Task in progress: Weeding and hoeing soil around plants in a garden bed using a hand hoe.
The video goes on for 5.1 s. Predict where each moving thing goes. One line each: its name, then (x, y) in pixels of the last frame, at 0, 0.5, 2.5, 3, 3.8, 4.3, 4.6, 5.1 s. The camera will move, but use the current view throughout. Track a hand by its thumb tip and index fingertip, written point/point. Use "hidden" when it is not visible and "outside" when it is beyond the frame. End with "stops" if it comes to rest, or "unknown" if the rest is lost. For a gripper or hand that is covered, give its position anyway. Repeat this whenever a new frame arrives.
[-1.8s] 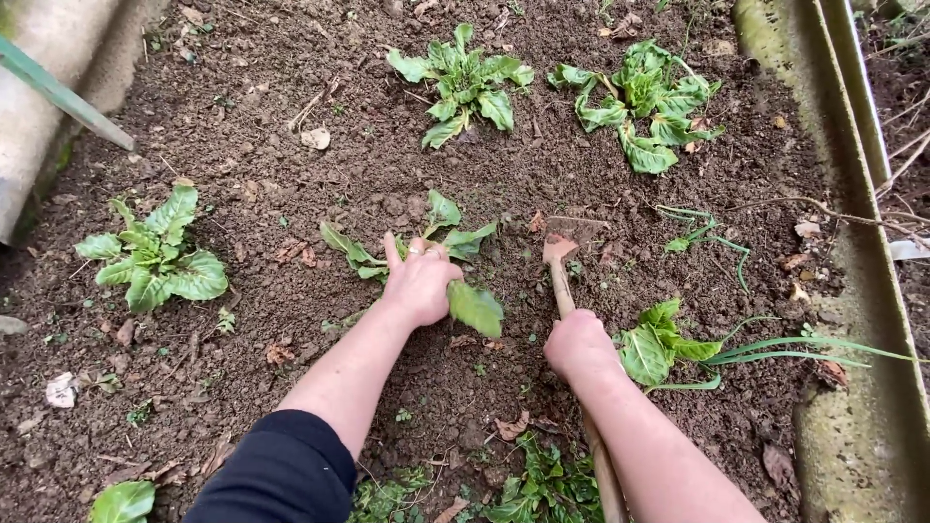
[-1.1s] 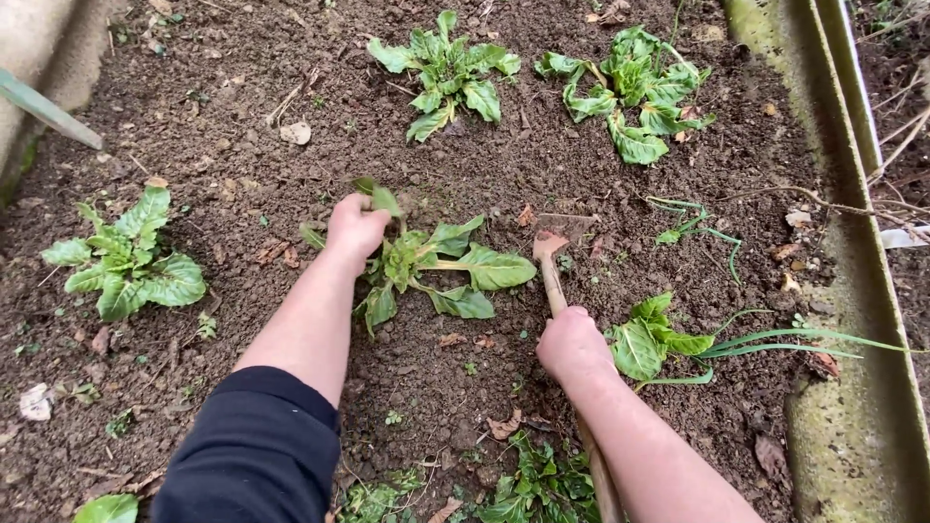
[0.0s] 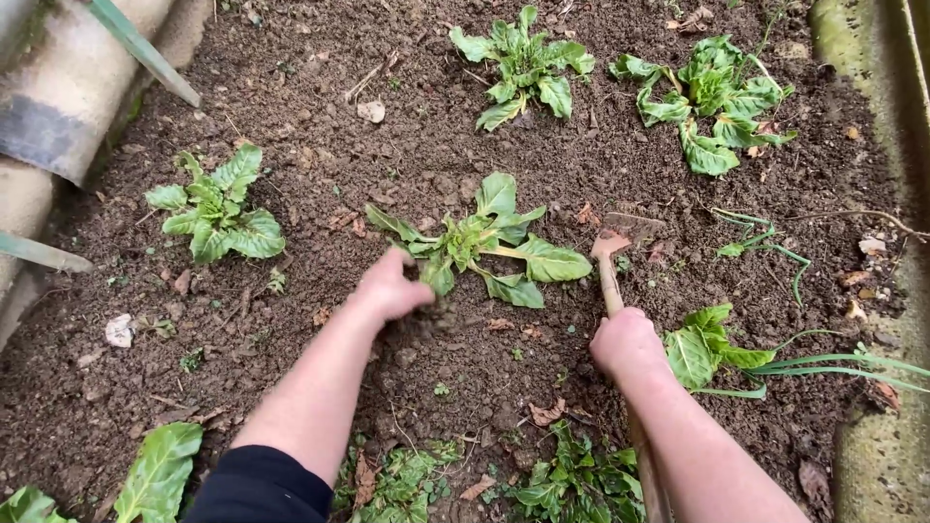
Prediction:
hand hoe with wooden handle: (613, 299) (615, 299) hidden hidden (676, 338) (717, 340) outside outside
left hand: (432, 293)/(409, 263) (465, 269)/(446, 257) (266, 212)/(263, 199) (284, 209)/(287, 206) (203, 272)/(193, 288) (194, 293)/(204, 262) (351, 259)/(343, 256) (666, 304)/(666, 272)

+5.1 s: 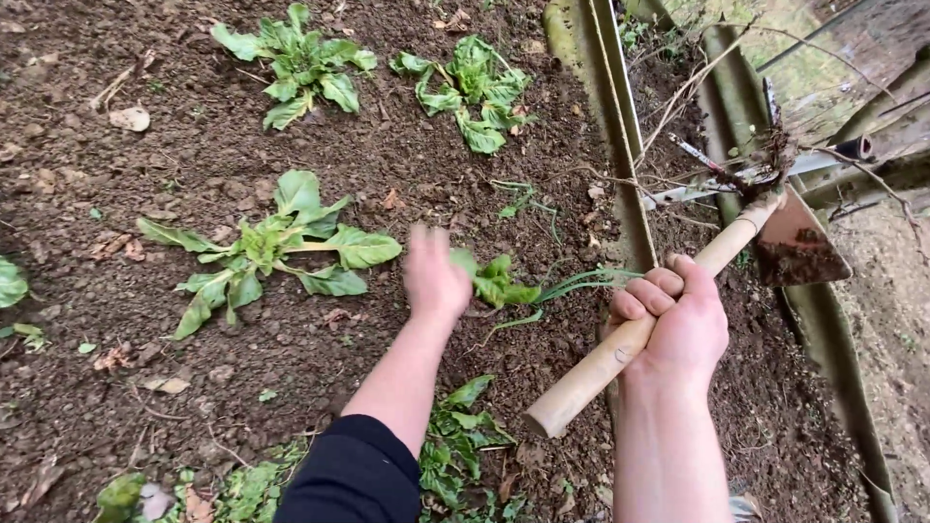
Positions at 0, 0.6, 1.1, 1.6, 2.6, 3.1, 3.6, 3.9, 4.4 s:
hand hoe with wooden handle: (715, 256) (735, 258) (719, 257) (709, 257) (681, 249) (676, 253) (674, 252) (672, 253) (663, 250)
left hand: (453, 264)/(450, 238) (433, 269)/(441, 258) (457, 296)/(455, 292) (496, 338)/(493, 334) (443, 264)/(432, 262) (455, 289)/(461, 285) (458, 254)/(462, 262) (482, 296)/(462, 263) (482, 277)/(458, 252)
right hand: (670, 258)/(681, 268) (696, 258)/(703, 273) (685, 258)/(693, 272) (670, 259)/(683, 272) (646, 257)/(657, 265) (644, 254)/(653, 267) (641, 256)/(647, 265) (638, 258)/(646, 265) (631, 256)/(636, 266)

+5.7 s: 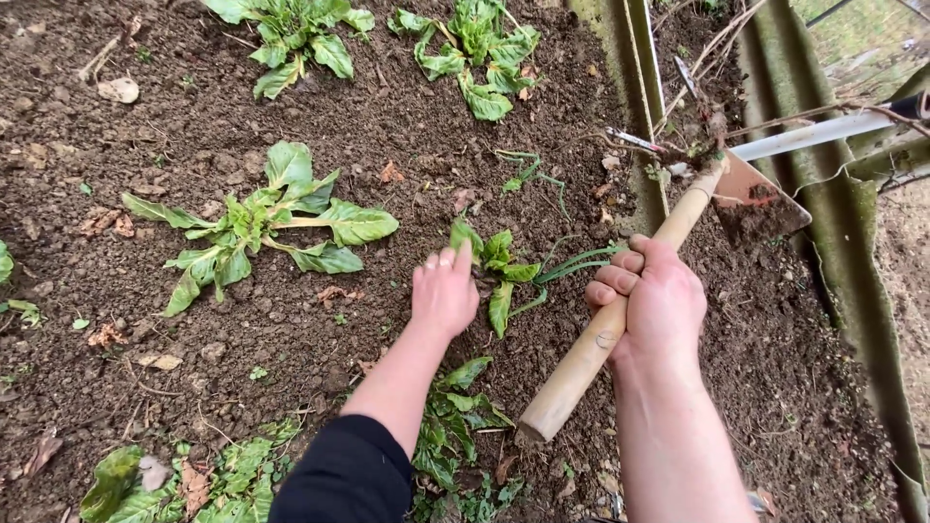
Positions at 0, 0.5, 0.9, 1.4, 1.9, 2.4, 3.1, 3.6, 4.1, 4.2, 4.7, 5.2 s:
hand hoe with wooden handle: (673, 232) (671, 230) (668, 229) (669, 229) (663, 233) (662, 233) (650, 234) (597, 222) (525, 215) (526, 216) (542, 222) (621, 218)
left hand: (462, 284)/(467, 244) (498, 249)/(501, 230) (499, 254)/(495, 233) (469, 308)/(471, 279) (489, 299)/(476, 287) (450, 305)/(454, 298) (370, 326)/(382, 316) (318, 343)/(321, 346) (322, 305)/(312, 303) (342, 295)/(331, 295) (358, 283)/(360, 259) (383, 332)/(389, 330)
right hand: (635, 236)/(644, 252) (631, 237)/(640, 249) (628, 237)/(636, 249) (629, 236)/(637, 251) (624, 242)/(634, 253) (622, 239)/(634, 253) (612, 240)/(621, 251) (553, 242)/(559, 242) (491, 250)/(492, 246) (492, 251)/(492, 247) (508, 247)/(509, 248) (580, 242)/(580, 246)

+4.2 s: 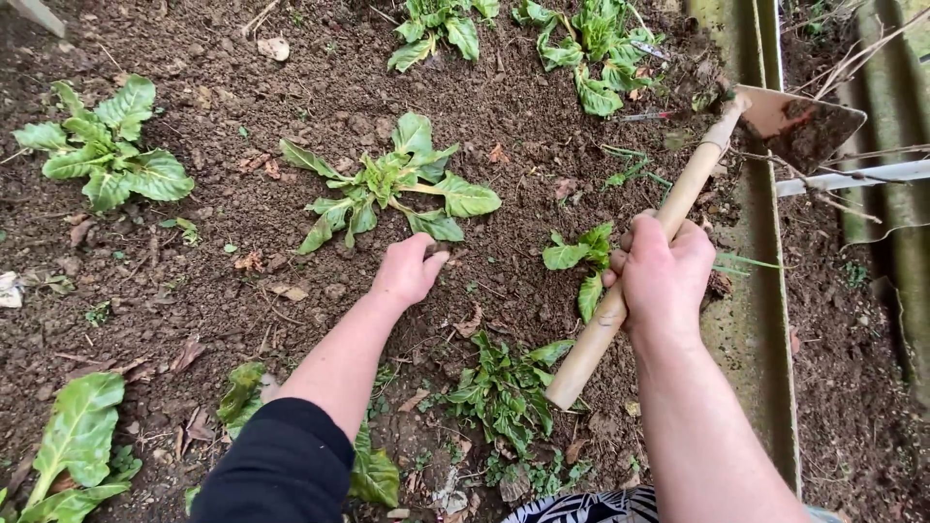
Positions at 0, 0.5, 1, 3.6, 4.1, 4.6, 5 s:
hand hoe with wooden handle: (683, 196) (698, 203) (779, 209) (565, 322) (540, 291) (480, 229) (598, 228)
left hand: (449, 259)/(436, 258) (456, 252)/(457, 231) (477, 300)/(481, 300) (561, 328)/(532, 322) (537, 300)/(504, 303) (492, 261)/(483, 287) (533, 172)/(536, 134)
right hand: (641, 226)/(640, 223) (657, 224)/(656, 225) (728, 228)/(726, 232) unknown

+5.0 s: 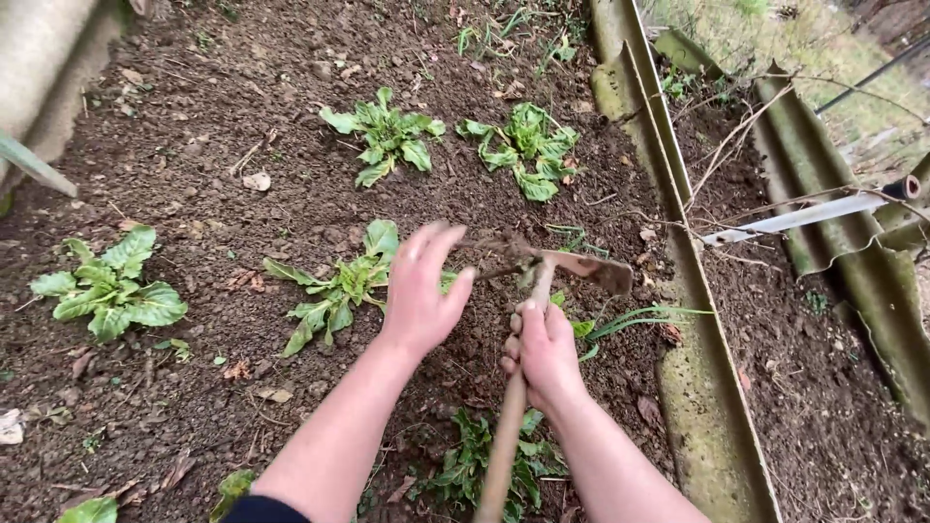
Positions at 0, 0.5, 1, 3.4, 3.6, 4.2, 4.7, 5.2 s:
hand hoe with wooden handle: (535, 305) (506, 308) (531, 310) hidden (591, 297) (520, 320) (291, 387) (312, 350)
left hand: (470, 268)/(470, 237) (480, 271)/(481, 265) (402, 261)/(405, 265) (489, 118)/(497, 120) (452, 182)/(456, 189) (277, 468)/(305, 435) (242, 476)/(254, 456) (194, 511)/(182, 497)
right hand: (529, 304)/(516, 311) (501, 312)/(489, 328) (528, 301)/(510, 316) unknown

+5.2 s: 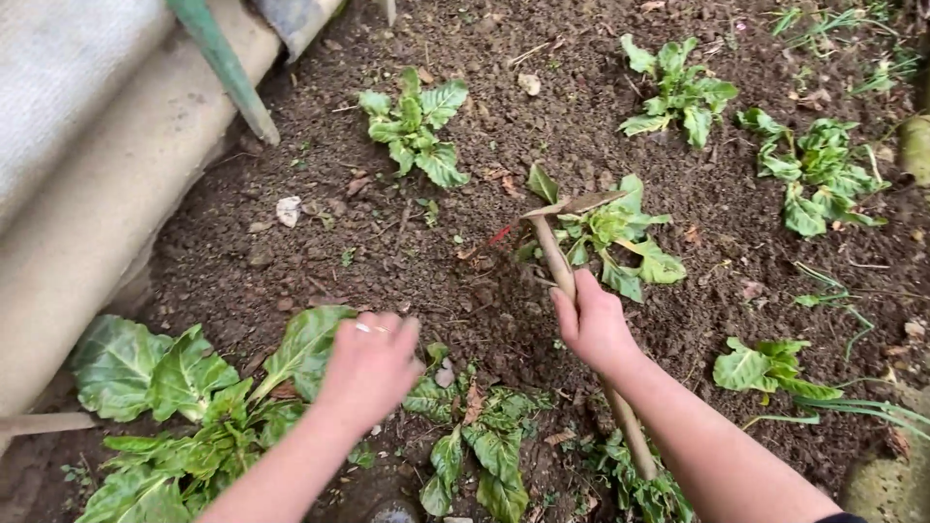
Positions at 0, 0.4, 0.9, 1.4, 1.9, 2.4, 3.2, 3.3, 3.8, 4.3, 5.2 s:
hand hoe with wooden handle: (561, 273) (463, 264) (464, 261) (461, 239) (533, 208) (600, 298) (579, 364) (637, 384) (541, 327) (578, 317) (643, 331)
left hand: (412, 358)/(409, 341) (428, 425)/(436, 417) (277, 374)/(283, 369) (284, 386)/(287, 396) (392, 372)/(382, 365) (495, 392)/(522, 351) (492, 465)/(505, 431) (493, 465)/(507, 434) (488, 461)/(511, 411) (492, 458)/(510, 414) (573, 386)/(583, 395)
right hand: (555, 295)/(569, 300) (459, 280)/(463, 301) (457, 288)/(475, 296) (467, 254)/(490, 264) (528, 221)/(546, 233) (589, 309)/(574, 332) (576, 368)/(542, 395) (631, 384)/(597, 403) (540, 334)/(544, 297) (568, 321)/(539, 341) (632, 328)/(611, 349)

